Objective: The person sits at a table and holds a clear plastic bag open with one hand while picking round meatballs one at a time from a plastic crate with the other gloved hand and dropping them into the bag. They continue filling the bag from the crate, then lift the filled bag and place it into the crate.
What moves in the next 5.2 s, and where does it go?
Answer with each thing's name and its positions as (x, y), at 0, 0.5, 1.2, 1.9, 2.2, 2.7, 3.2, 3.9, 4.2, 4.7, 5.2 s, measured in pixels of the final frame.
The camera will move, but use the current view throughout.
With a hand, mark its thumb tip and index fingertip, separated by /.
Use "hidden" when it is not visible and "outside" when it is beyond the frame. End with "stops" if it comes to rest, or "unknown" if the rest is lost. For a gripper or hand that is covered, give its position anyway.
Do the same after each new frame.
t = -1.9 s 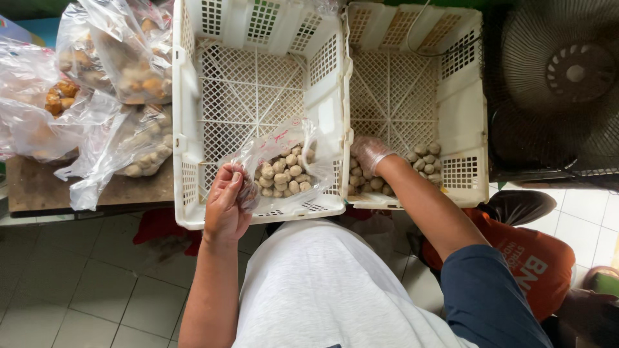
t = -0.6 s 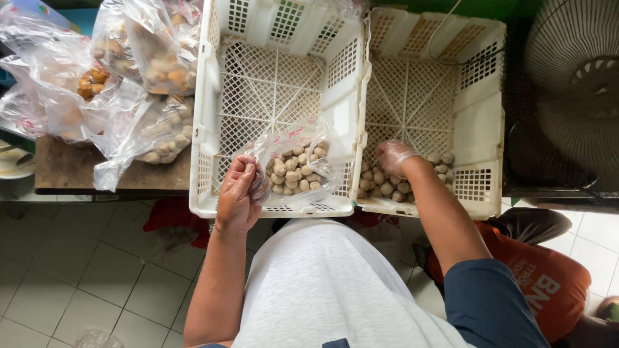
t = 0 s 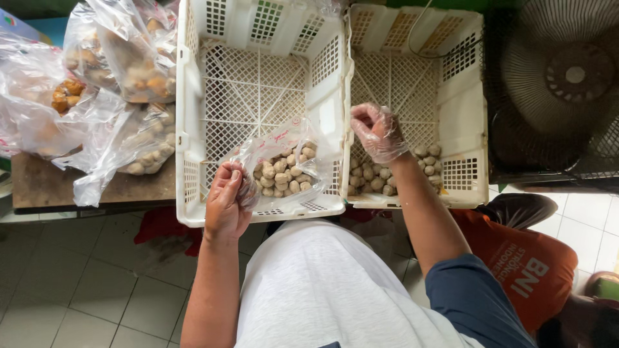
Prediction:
left hand: (236, 172)/(237, 172) (260, 171)/(258, 167) (257, 173)/(256, 167) (242, 177)/(243, 174) (237, 176)/(238, 172) (234, 175)/(233, 171) (232, 175)/(232, 170) (244, 173)/(245, 170) (249, 173)/(248, 167) (251, 173)/(250, 166) (241, 175)/(240, 171)
right hand: (349, 127)/(348, 122) (361, 163)/(358, 154) (397, 117)/(397, 119) (350, 158)/(351, 151) (400, 188)/(407, 149) (362, 178)/(354, 152) (362, 177)/(350, 168) (375, 176)/(388, 149) (410, 162)/(424, 142) (378, 179)/(395, 176) (377, 161)/(375, 154)

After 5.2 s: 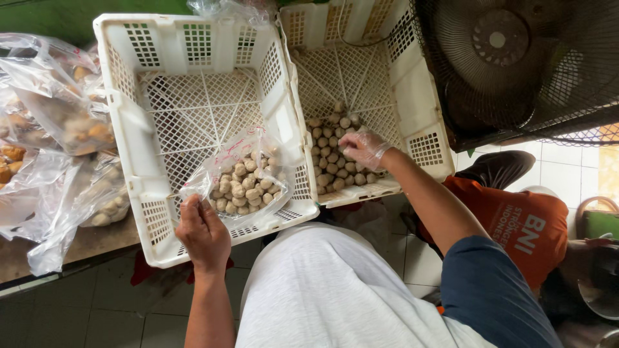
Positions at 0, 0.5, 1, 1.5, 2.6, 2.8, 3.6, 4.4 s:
clear plastic bag of meatballs: (242, 180) (237, 181) (233, 183) (240, 181) (237, 181) (236, 180) (240, 179) (229, 181)
round gray meatball: hidden (361, 132) (334, 133) hidden hidden hidden hidden hidden
right hand: (344, 153)/(341, 146) (363, 133)/(361, 128) (334, 134)/(329, 132) (336, 105)/(330, 98) (342, 110)/(329, 100) (333, 114)/(329, 103) (370, 126)/(361, 118) (260, 195)/(239, 169)

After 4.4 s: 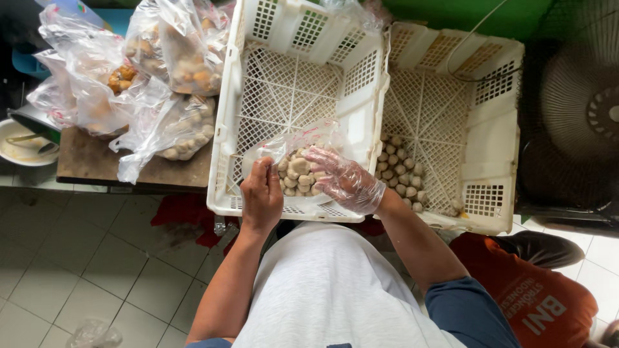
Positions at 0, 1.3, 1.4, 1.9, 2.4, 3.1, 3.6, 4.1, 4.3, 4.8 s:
clear plastic bag of meatballs: (297, 164) (294, 166) (299, 167) (308, 167) (302, 166) (304, 169) (302, 170) (309, 169) (306, 167) (303, 167)
round gray meatball: (457, 206) (457, 206) (457, 206) (457, 206) (457, 206) (457, 206) (457, 206) (419, 189) (405, 183) (370, 168)
left hand: (274, 166)/(273, 162) (259, 172)/(260, 169) (261, 171)/(262, 168) (272, 168)/(273, 166) (266, 170)/(268, 167) (264, 173)/(265, 170) (263, 174)/(266, 174) (268, 173)/(269, 173) (267, 171)/(270, 173) (272, 166)/(273, 163)
right hand: (319, 187)/(311, 156) (320, 196)/(315, 169) (326, 180)/(321, 170) (408, 159)/(403, 151) (310, 189)/(307, 160) (422, 179)/(415, 172) (353, 172)/(353, 165) (459, 209)/(456, 204) (456, 210)/(455, 208) (362, 177)/(361, 173)

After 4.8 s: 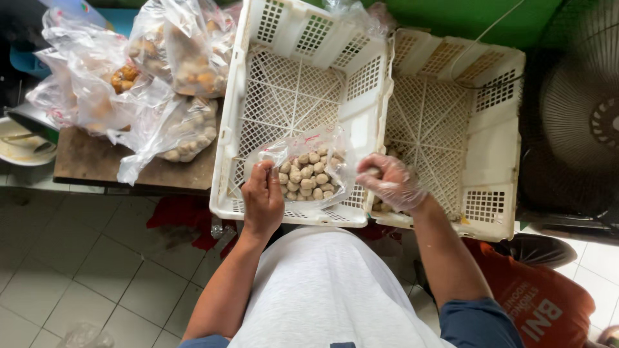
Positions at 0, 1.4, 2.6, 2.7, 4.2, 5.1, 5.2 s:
clear plastic bag of meatballs: (305, 171) (297, 170) (317, 170) (319, 171) (301, 173) stops
left hand: (274, 169)/(275, 166) (267, 162)/(264, 157) (306, 163)/(310, 163) (307, 162)/(311, 164) (266, 172)/(268, 173) (261, 170)/(263, 170) (262, 169)/(264, 170)
right hand: (363, 182)/(362, 178) (368, 142)/(364, 133) (418, 174)/(422, 171) (425, 176)/(430, 168) (399, 136)/(398, 131) (389, 158)/(384, 150) (389, 149)/(390, 150)

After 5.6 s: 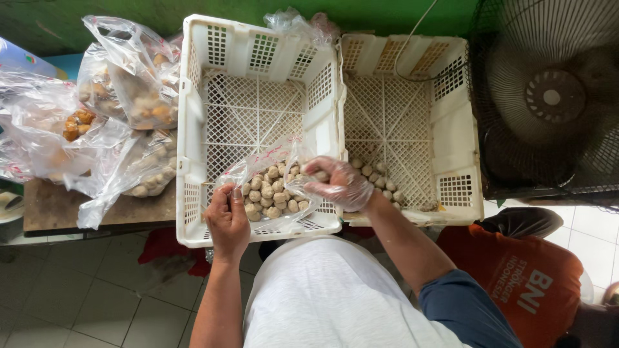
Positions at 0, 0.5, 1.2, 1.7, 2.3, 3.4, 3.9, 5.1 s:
round gray meatball: hidden (383, 156) (297, 178) hidden hidden hidden hidden hidden
right hand: (308, 186)/(306, 175) (381, 160)/(378, 153) (312, 193)/(301, 179) (389, 144)/(389, 137) (368, 170)/(353, 159) (377, 156)/(377, 147) (368, 137)/(364, 148) (356, 204)/(342, 178)

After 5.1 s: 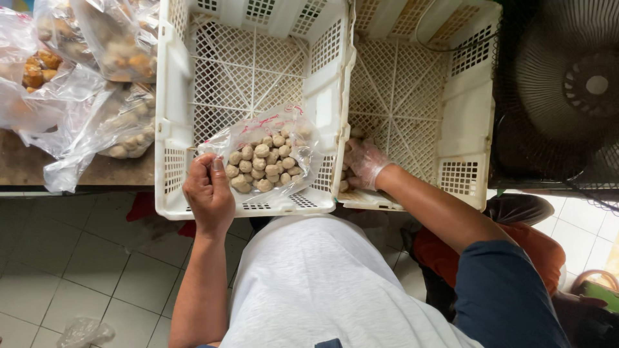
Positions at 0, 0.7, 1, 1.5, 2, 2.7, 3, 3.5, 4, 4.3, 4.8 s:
round gray meatball: hidden hidden hidden hidden hidden (375, 111) (308, 132) hidden hidden hidden hidden
round gray meatball: hidden hidden hidden hidden hidden hidden (410, 157) (410, 157) (410, 157) (404, 150) (346, 139)
left hand: (218, 160)/(221, 161) (206, 161)/(208, 160) (218, 152)/(222, 152) (242, 146)/(243, 145) (247, 147)/(249, 146) (234, 151)/(236, 148) (228, 157)/(231, 157) (222, 159)/(222, 159) (224, 158)/(225, 159) (228, 156)/(229, 157) (232, 154)/(236, 155)
right hand: (355, 180)/(342, 151) (354, 143)/(348, 134) (355, 147)/(342, 139) (310, 152)/(305, 136) (377, 160)/(375, 141) (363, 115)/(367, 110) (321, 141)/(315, 130) (378, 132)/(381, 126) (315, 161)/(306, 135) (403, 158)/(401, 151) (340, 154)/(338, 136)

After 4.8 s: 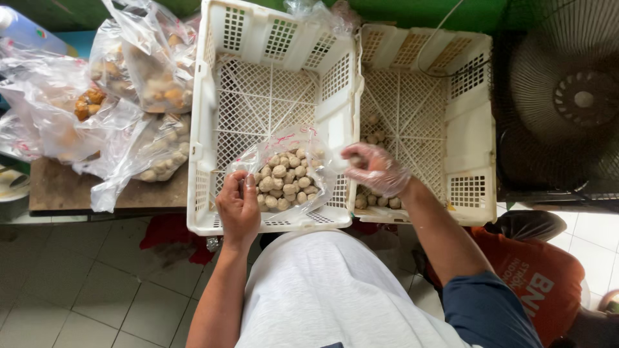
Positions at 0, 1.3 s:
right hand: (349, 175)/(346, 159) (354, 141)/(352, 135)

